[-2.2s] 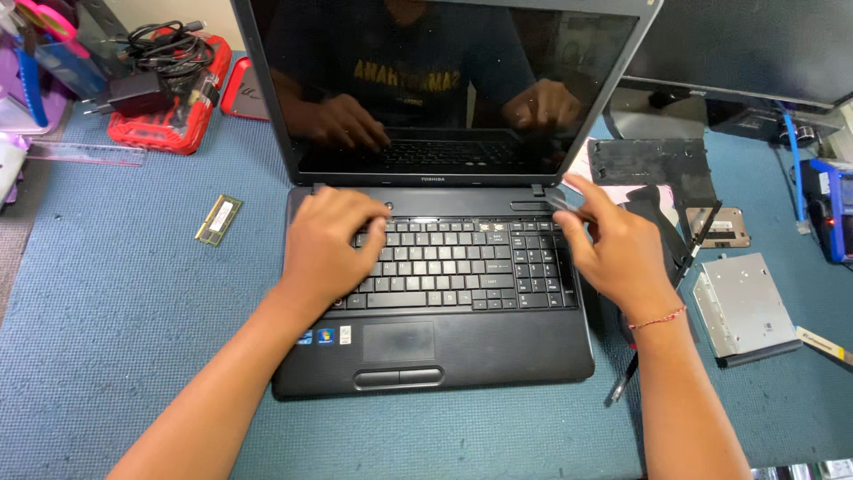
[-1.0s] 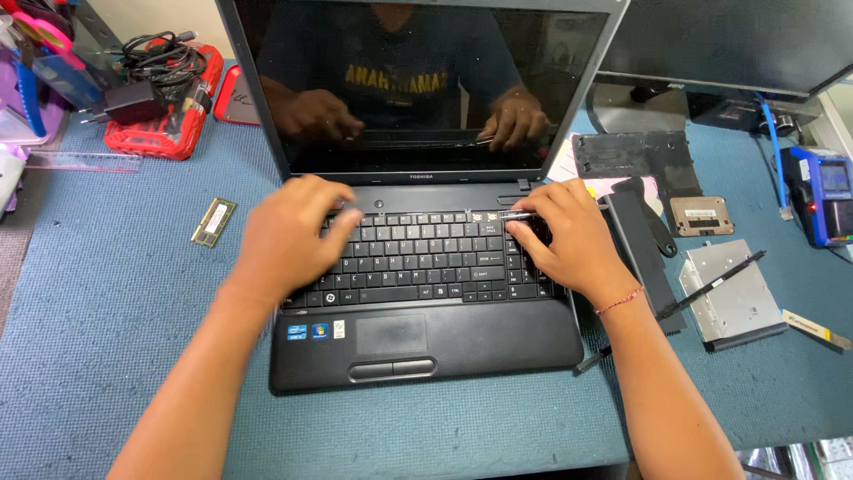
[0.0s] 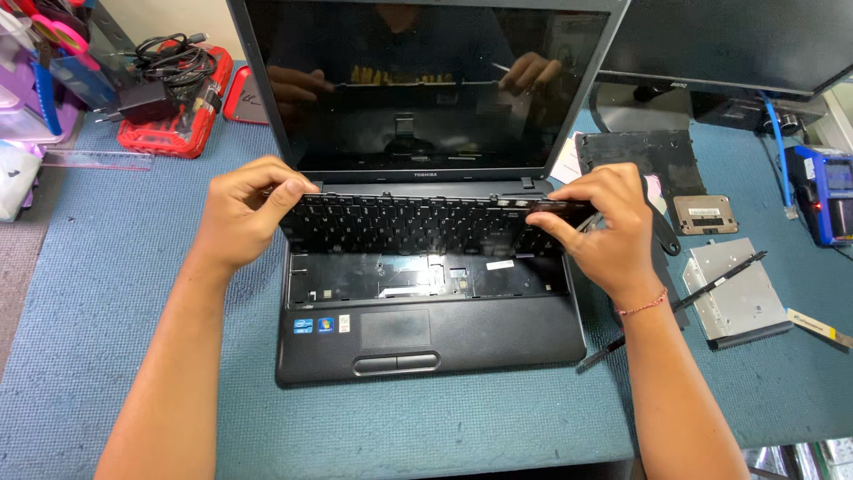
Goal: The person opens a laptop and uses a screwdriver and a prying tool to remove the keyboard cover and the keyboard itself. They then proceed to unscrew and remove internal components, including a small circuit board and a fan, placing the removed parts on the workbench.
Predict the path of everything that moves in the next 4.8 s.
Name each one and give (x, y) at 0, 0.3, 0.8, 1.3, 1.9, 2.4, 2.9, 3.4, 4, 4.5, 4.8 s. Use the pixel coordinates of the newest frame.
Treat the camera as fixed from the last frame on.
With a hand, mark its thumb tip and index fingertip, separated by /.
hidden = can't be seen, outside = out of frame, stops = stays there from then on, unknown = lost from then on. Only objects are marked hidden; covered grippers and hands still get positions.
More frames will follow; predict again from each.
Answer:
laptop keyboard with silver back: (429, 225) (433, 212) (455, 173) (457, 175) (457, 177) (458, 177) (451, 180) (403, 213) (61, 261) (104, 284) (111, 297)
metal tweezers: (586, 223) (600, 240) (597, 277) (595, 276) (592, 275) (593, 274) (599, 274) (562, 292) (553, 278) (547, 267) (544, 261)
left hand: (303, 176)/(314, 190) (301, 188)/(292, 176) (305, 192)/(275, 172) (302, 186)/(270, 171) (302, 189)/(267, 170) (296, 185)/(267, 172) (282, 199)/(276, 140) (238, 249)/(204, 248) outside (62, 411)/(60, 435) (100, 408)/(90, 421)
right hand: (530, 212)/(552, 197) (538, 207)/(563, 203) (568, 200)/(578, 224) (573, 204)/(580, 225) (573, 201)/(580, 224) (573, 201)/(581, 223) (564, 221)/(582, 221) (523, 240)/(536, 235) unknown

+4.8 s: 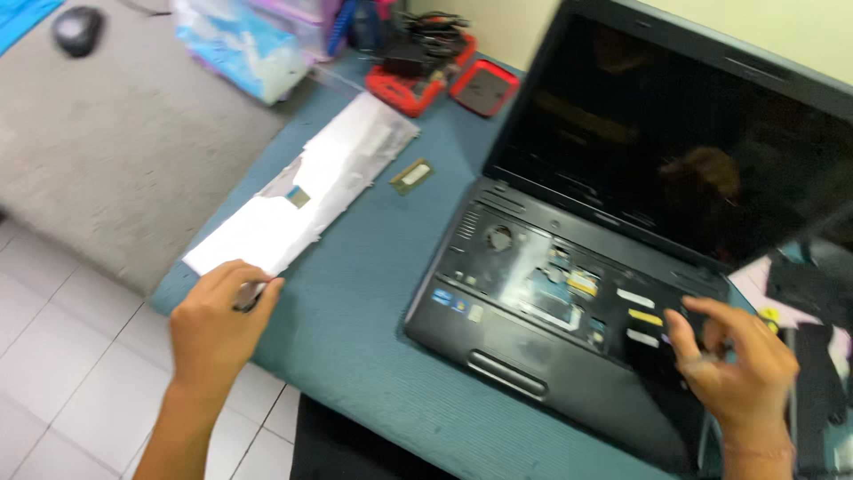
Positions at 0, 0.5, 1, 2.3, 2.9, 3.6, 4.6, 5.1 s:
metal tweezers: (702, 360) (695, 307) (621, 313) (602, 312) (596, 313) (597, 309) (598, 311) (592, 306)
left hand: (276, 278)/(268, 284) (494, 278)/(504, 243) (568, 239)/(574, 235) (570, 246)/(570, 248) stops
right hand: (672, 312)/(689, 302) (694, 315)/(693, 309) (638, 321)/(635, 319) (619, 329)/(607, 316) (617, 322)/(606, 318) (610, 321)/(606, 316) (615, 322)/(610, 314) (609, 320)/(603, 310)

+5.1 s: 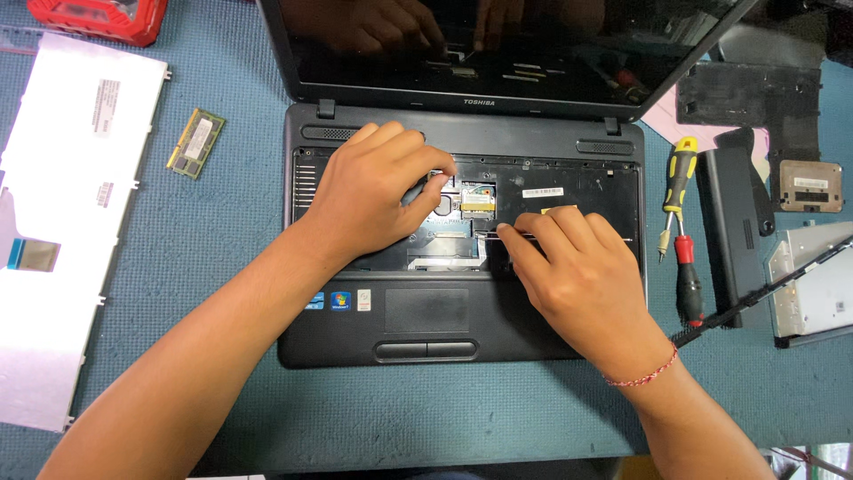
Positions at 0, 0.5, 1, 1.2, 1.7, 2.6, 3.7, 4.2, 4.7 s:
metal tweezers: (496, 233) (494, 235) (494, 235) (495, 236) (513, 233) (505, 238) (498, 246) (498, 257) (522, 215)
right hand: (521, 242)/(509, 235) (519, 238)/(506, 233) (519, 241)/(506, 237) (518, 239)/(508, 238) (535, 238)/(532, 233) (522, 238)/(519, 236) (521, 246)/(511, 245) (518, 255)/(509, 257) (543, 217)/(539, 221)

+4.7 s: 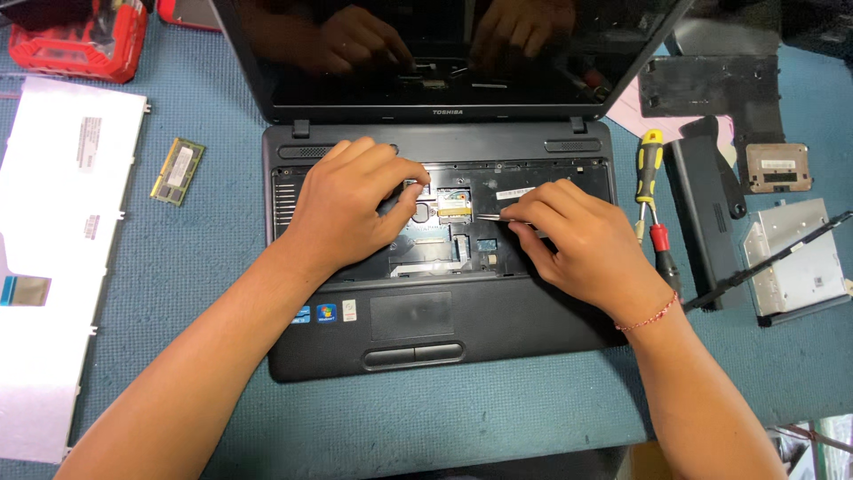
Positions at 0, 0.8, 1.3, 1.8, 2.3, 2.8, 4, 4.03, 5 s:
metal tweezers: (494, 217) (482, 211) (455, 199) (451, 205) (450, 204) (450, 203) (730, 208) (724, 208) (653, 181)
yellow and black screwdriver: (648, 176) (648, 176) (648, 176) (648, 176) (648, 176) (648, 176) (648, 176) (648, 176) (696, 144)
left hand: (418, 180)/(420, 183) (417, 181)/(421, 184) (419, 182)/(419, 183) (418, 182)/(418, 185) (422, 186)/(420, 187) (430, 195)/(420, 195) (424, 193)/(430, 191) stops
right hand: (515, 218)/(511, 222) (508, 212)/(494, 213) (500, 216)/(481, 207) (491, 212)/(478, 207) (494, 209)/(482, 210) (495, 204)/(479, 202) (648, 165)/(675, 140) (643, 168)/(667, 144) (686, 160)/(695, 170)

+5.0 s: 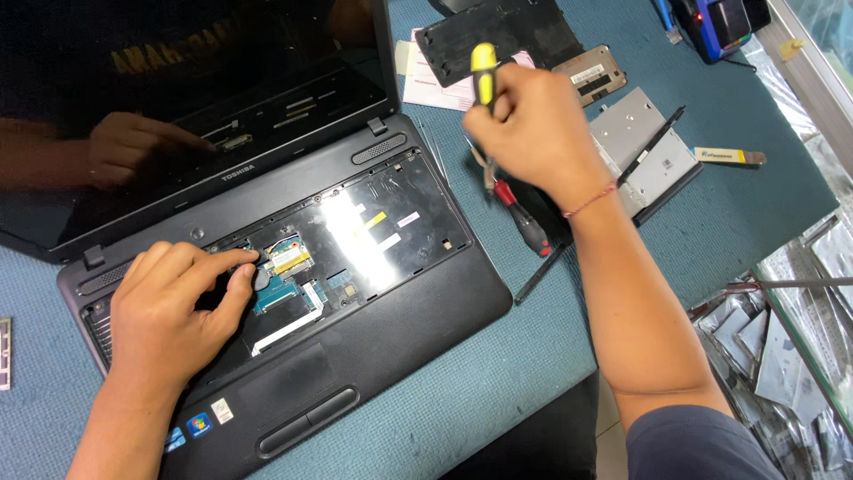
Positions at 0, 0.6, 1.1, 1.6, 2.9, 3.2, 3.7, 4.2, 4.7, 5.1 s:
yellow and black screwdriver: (485, 96) (349, 164) (257, 202) (262, 205) (225, 214) (225, 224) (209, 246) (203, 222) (208, 231) (220, 216)
long black plastic trim strip: (613, 189) (613, 189) (601, 207) (618, 236) stops
left hand: (244, 260)/(251, 256) (238, 260)/(242, 258) (243, 259)/(243, 256) (235, 255)/(234, 260) (258, 210)/(199, 206) (243, 207)/(199, 213) (188, 234)/(204, 220) (222, 206)/(174, 209) (231, 236)/(169, 176) (206, 206)/(181, 213)
right hand: (483, 115)/(495, 121) (329, 184)/(346, 161) (241, 227)/(253, 198) (248, 226)/(257, 195) (241, 262)/(208, 214) (234, 257)/(242, 250) (230, 237)/(214, 229) (211, 274)/(205, 229) (239, 246)/(213, 205) (260, 240)/(222, 183)

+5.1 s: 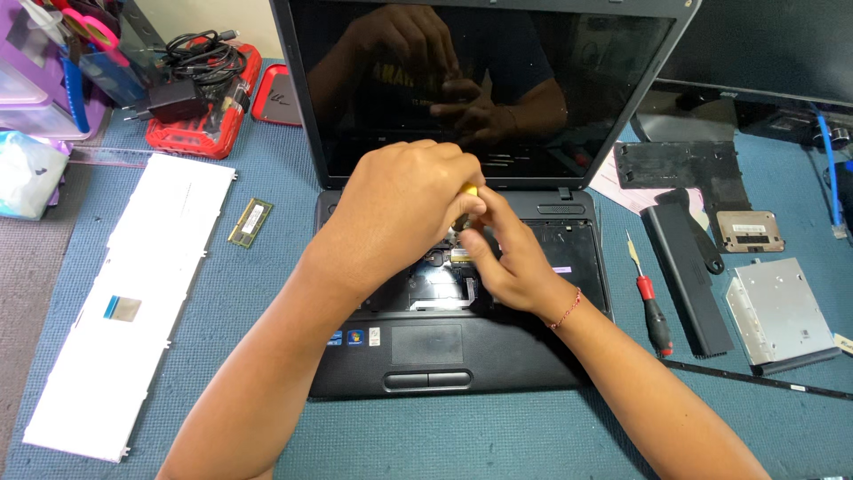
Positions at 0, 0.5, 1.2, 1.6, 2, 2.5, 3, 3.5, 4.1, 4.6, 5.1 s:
yellow and black screwdriver: (467, 207) (472, 207) (471, 209) (475, 203) (468, 225) (464, 206) (463, 205) (482, 194) (539, 167) (537, 203) (551, 194)
left hand: (476, 197)/(459, 194) (498, 199)/(466, 189) (496, 200)/(470, 185) (520, 206)/(485, 162) (482, 200)/(480, 202) (509, 202)/(482, 157) (476, 204)/(475, 192) (508, 209)/(450, 189) (449, 211)/(438, 211) (461, 219)/(459, 215) (458, 260)/(449, 235)
right hand: (469, 235)/(469, 187) (452, 232)/(463, 226) (448, 245)/(456, 229) (467, 231)/(464, 219) (462, 236)/(461, 214) (461, 236)/(462, 213) (457, 241)/(467, 203) (470, 226)/(467, 198) (532, 181)/(540, 143) (503, 226)/(531, 211) (524, 195)/(545, 194)

